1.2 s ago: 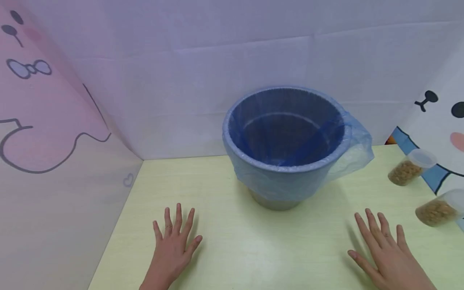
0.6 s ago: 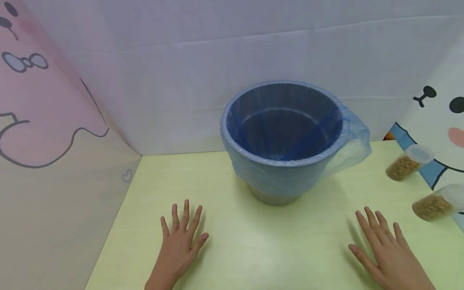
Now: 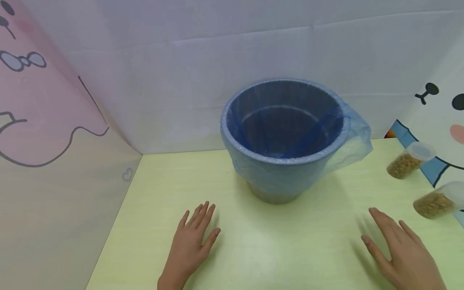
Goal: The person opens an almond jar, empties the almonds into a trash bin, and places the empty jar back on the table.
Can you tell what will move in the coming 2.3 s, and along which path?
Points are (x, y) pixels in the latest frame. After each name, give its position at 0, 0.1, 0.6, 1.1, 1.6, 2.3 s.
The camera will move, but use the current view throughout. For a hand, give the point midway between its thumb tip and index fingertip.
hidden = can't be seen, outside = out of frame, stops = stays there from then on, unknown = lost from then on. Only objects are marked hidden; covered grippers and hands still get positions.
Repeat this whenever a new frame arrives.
left hand: (216, 218) (218, 218) (238, 219) (266, 223) (286, 225) (302, 223)
right hand: (364, 222) (368, 222) (382, 219) (399, 218) (412, 216) (424, 214)

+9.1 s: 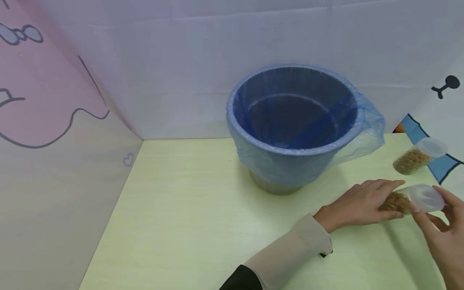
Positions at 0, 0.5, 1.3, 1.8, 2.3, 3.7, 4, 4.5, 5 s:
clear plastic almond jar: (405, 201) (396, 199) (374, 203) (357, 210) (339, 214) (299, 212) (296, 211) (292, 210) (286, 213)
translucent plastic jar lid: (427, 197) (416, 195) (396, 198) (382, 204) (365, 209) (323, 209) (318, 209) (313, 209) (306, 212)
left hand: (403, 200) (397, 200) (377, 204) (362, 211) (344, 216) (305, 214) (299, 211) (295, 210) (289, 214)
right hand: (424, 195) (414, 192) (390, 192) (373, 195) (354, 202) (311, 204) (308, 203) (306, 204) (298, 210)

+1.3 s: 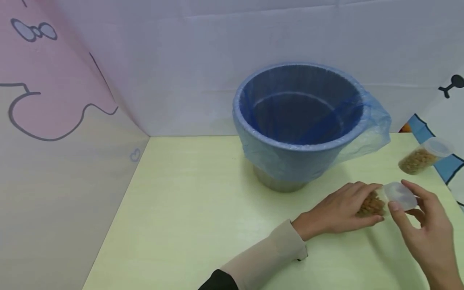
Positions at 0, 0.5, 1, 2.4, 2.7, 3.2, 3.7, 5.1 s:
clear plastic almond jar: (378, 201) (361, 207) (343, 211) (303, 208) (300, 207) (296, 206) (290, 208) (287, 225)
translucent plastic jar lid: (400, 196) (386, 201) (369, 207) (327, 206) (323, 205) (318, 205) (311, 207) (305, 226)
left hand: (382, 202) (366, 208) (348, 213) (309, 210) (304, 207) (300, 206) (293, 210) (291, 228)
right hand: (395, 190) (378, 193) (359, 199) (316, 201) (312, 199) (310, 200) (302, 205) (294, 225)

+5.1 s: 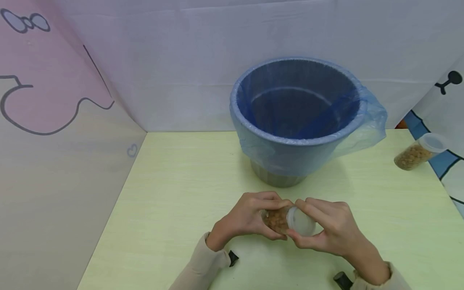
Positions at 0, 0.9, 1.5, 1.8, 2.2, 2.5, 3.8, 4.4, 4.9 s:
clear plastic almond jar: (283, 220) (279, 208) (276, 201) stops
translucent plastic jar lid: (301, 221) (297, 207) (294, 200) stops
left hand: (287, 223) (283, 210) (277, 202) stops
right hand: (291, 220) (291, 206) (292, 200) (292, 203) (290, 205) (290, 206) (293, 203) (289, 205) (287, 210)

